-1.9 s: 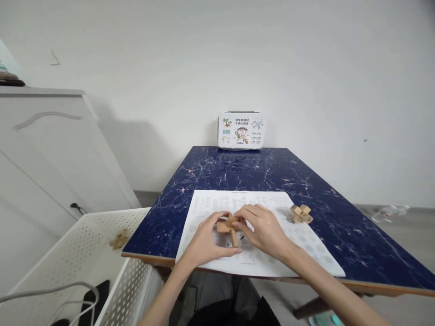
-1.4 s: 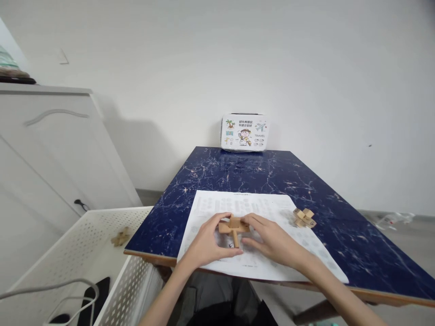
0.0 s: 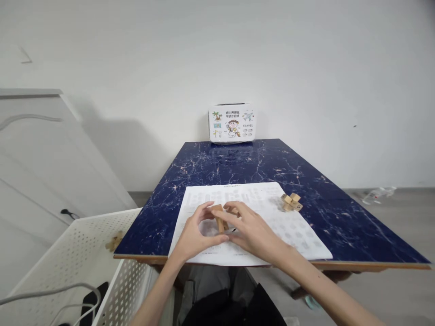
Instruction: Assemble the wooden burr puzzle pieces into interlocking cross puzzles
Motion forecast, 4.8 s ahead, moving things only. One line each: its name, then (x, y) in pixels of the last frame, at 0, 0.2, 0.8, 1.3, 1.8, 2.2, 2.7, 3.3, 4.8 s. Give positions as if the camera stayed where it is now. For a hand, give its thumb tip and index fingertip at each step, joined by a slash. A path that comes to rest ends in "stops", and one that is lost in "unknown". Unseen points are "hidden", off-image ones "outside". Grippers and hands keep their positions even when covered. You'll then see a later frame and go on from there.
flat slotted wooden slat: hidden hidden hidden hidden (246, 189) (244, 195) (243, 199) hidden (195, 190)
flat notched wooden slat: hidden hidden hidden hidden (243, 206) (243, 206) (244, 205) hidden (194, 195)
flat notched wooden slat: hidden hidden hidden hidden (232, 219) (241, 217) (247, 216) hidden (188, 201)
left hand: (227, 238)/(215, 204) (223, 235)/(214, 203) (224, 230)/(221, 203) (231, 207)/(234, 200) (228, 205)/(225, 215) (234, 206)/(225, 208) (246, 209)/(242, 198) (239, 201)/(233, 190) (196, 201)/(186, 183)
right hand: (228, 233)/(214, 214) (222, 231)/(209, 213) (228, 224)/(217, 202) (242, 211)/(230, 196) (255, 196)/(251, 195) (253, 196)/(250, 197) (250, 197)/(247, 200) (252, 196)/(249, 198) (302, 202)/(301, 195)

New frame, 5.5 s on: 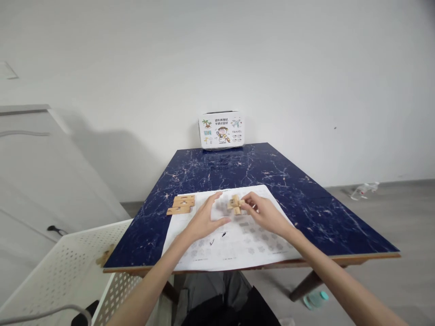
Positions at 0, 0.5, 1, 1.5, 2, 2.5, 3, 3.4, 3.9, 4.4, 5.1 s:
small pale wooden burr puzzle pieces: (236, 205) (224, 211) (224, 210) (224, 211) (224, 210) (224, 210) (226, 216) (227, 216) (222, 205) (224, 210) (230, 208)
left hand: (228, 219)/(222, 193) (231, 220)/(228, 199) (231, 219)/(229, 200) (231, 222)/(229, 200) (230, 220)/(230, 202) (229, 220)/(229, 199) (229, 222)/(231, 202) (228, 220)/(229, 201) (225, 213)/(222, 194) (231, 224)/(227, 198) (227, 220)/(223, 200)
right hand: (243, 203)/(243, 205) (231, 209)/(231, 211) (231, 210)/(230, 211) (232, 211)/(230, 212) (234, 210)/(228, 206) (233, 214)/(228, 204) (228, 229)/(220, 206) (231, 227)/(224, 204) (233, 214)/(237, 203) (230, 213)/(228, 206) (247, 198)/(241, 204)

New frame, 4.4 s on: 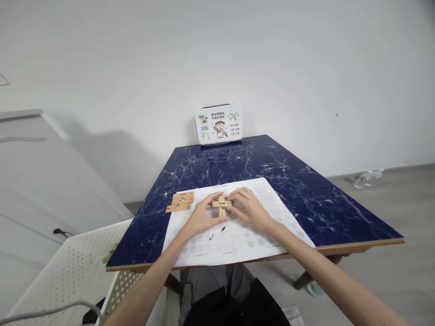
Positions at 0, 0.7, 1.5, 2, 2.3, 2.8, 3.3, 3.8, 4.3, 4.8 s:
small pale wooden burr puzzle pieces: (222, 206) (228, 204) (225, 205) (222, 209) (221, 210) (185, 221) (170, 222) (166, 223) stops
left hand: (229, 219)/(225, 193) (226, 216)/(221, 195) (228, 218)/(224, 195) (232, 220)/(226, 200) (231, 219)/(226, 202) (195, 223)/(185, 211) (184, 221)/(164, 215) (173, 234)/(162, 216) (172, 230)/(162, 217) (169, 231)/(160, 217)
right hand: (228, 208)/(225, 202) (245, 192)/(239, 198) (236, 201)/(228, 197) (232, 207)/(223, 201) (234, 207)/(223, 200) (234, 207)/(225, 202) (234, 208)/(226, 204) (244, 219)/(236, 212) (253, 219)/(248, 215) (252, 220)/(248, 216)

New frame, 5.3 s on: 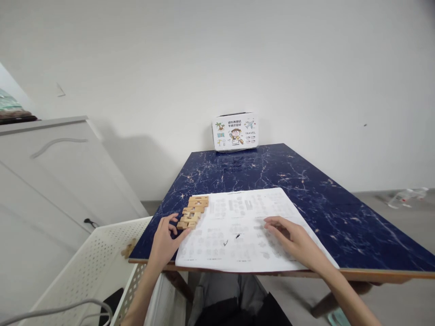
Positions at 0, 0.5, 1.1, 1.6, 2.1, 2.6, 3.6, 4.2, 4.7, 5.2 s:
flat slotted wooden slat: (200, 199) (200, 199) (200, 199) (202, 195) (202, 195) (221, 197) (253, 213) (252, 213) (252, 214) (253, 209)
flat notched wooden slat: (198, 205) (198, 205) (198, 205) (200, 201) (209, 202) (219, 202) (247, 217) stops
flat notched wooden slat: (194, 210) (194, 210) hidden hidden hidden hidden (237, 220) (236, 219) (235, 218) (230, 217)
left hand: (188, 227)/(178, 215) (198, 213)/(183, 202) (206, 206)/(195, 196) (209, 204)/(201, 196) (209, 204)/(208, 197) (224, 211)/(225, 204) (247, 232)/(238, 205) (247, 231)/(239, 204) (245, 230)/(236, 203) (236, 226)/(228, 202)
right hand: (269, 227)/(265, 223) (269, 226)/(264, 225) (270, 227)/(264, 224) (270, 227)/(264, 223) (271, 227)/(264, 224) (270, 226)/(264, 224) (261, 223)/(251, 211) (256, 228)/(239, 204) (254, 231)/(240, 205) (254, 224)/(243, 201)

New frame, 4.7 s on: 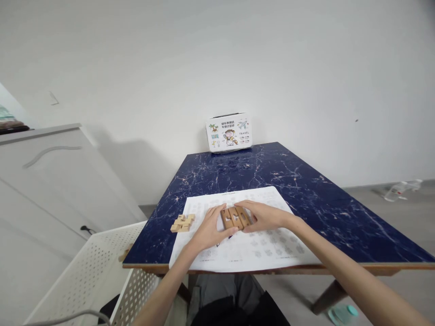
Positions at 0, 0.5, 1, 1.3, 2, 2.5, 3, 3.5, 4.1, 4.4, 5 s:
flat slotted wooden slat: (243, 216) (243, 210) (230, 202) (230, 199) (236, 198) (230, 197) (226, 201) stops
flat notched wooden slat: (227, 220) (223, 219) (208, 207) (210, 211) (213, 208) (223, 211) stops
left hand: (237, 231)/(228, 205) (228, 228)/(221, 204) (198, 198)/(216, 202) (204, 201)/(217, 205) (213, 206)/(223, 213) (221, 213)/(220, 221) (221, 212)/(221, 218) (220, 212)/(222, 218) (218, 210)/(219, 220) (219, 209)/(221, 218) (220, 209)/(222, 219)
right hand: (246, 232)/(232, 206) (245, 225)/(235, 202) (230, 212)/(225, 192) (231, 206)/(226, 194) (235, 194)/(235, 199) (233, 195)/(227, 198) (229, 200)/(218, 199) (227, 209)/(218, 195) (226, 213)/(218, 195) stops

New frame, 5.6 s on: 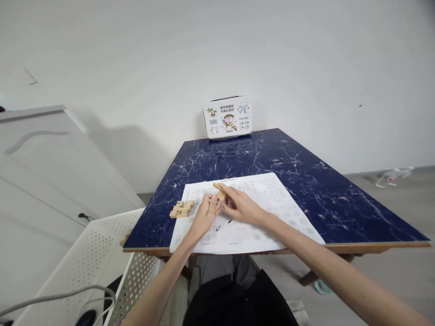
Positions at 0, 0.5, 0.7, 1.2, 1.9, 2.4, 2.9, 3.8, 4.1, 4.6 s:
flat slotted wooden slat: (222, 189) (220, 189) (220, 191) (218, 195) (212, 191) (209, 190) (211, 191) (216, 193) (220, 192) (220, 196)
flat notched wooden slat: hidden hidden hidden hidden (232, 201) (238, 189) (216, 192) stops
flat notched wooden slat: (220, 197) (219, 197) (218, 196) (218, 198) (212, 190) (209, 191) (207, 196) (218, 197) stops
left hand: (218, 195)/(216, 203) (217, 194)/(216, 203) (216, 194)/(216, 203) (217, 193)/(216, 202) (211, 192)/(211, 197) (208, 192)/(208, 199) (209, 193)/(206, 203) (217, 197)/(219, 204) (217, 199)/(214, 197) (217, 199)/(215, 198)
right hand: (223, 205)/(215, 183) (222, 203)/(213, 184) (221, 202)/(213, 185) (223, 201)/(211, 189) (233, 206)/(239, 196) (241, 194)/(240, 194) (222, 195)/(217, 192) (226, 195)/(227, 195) (226, 193)/(226, 196) (224, 199)/(225, 207)

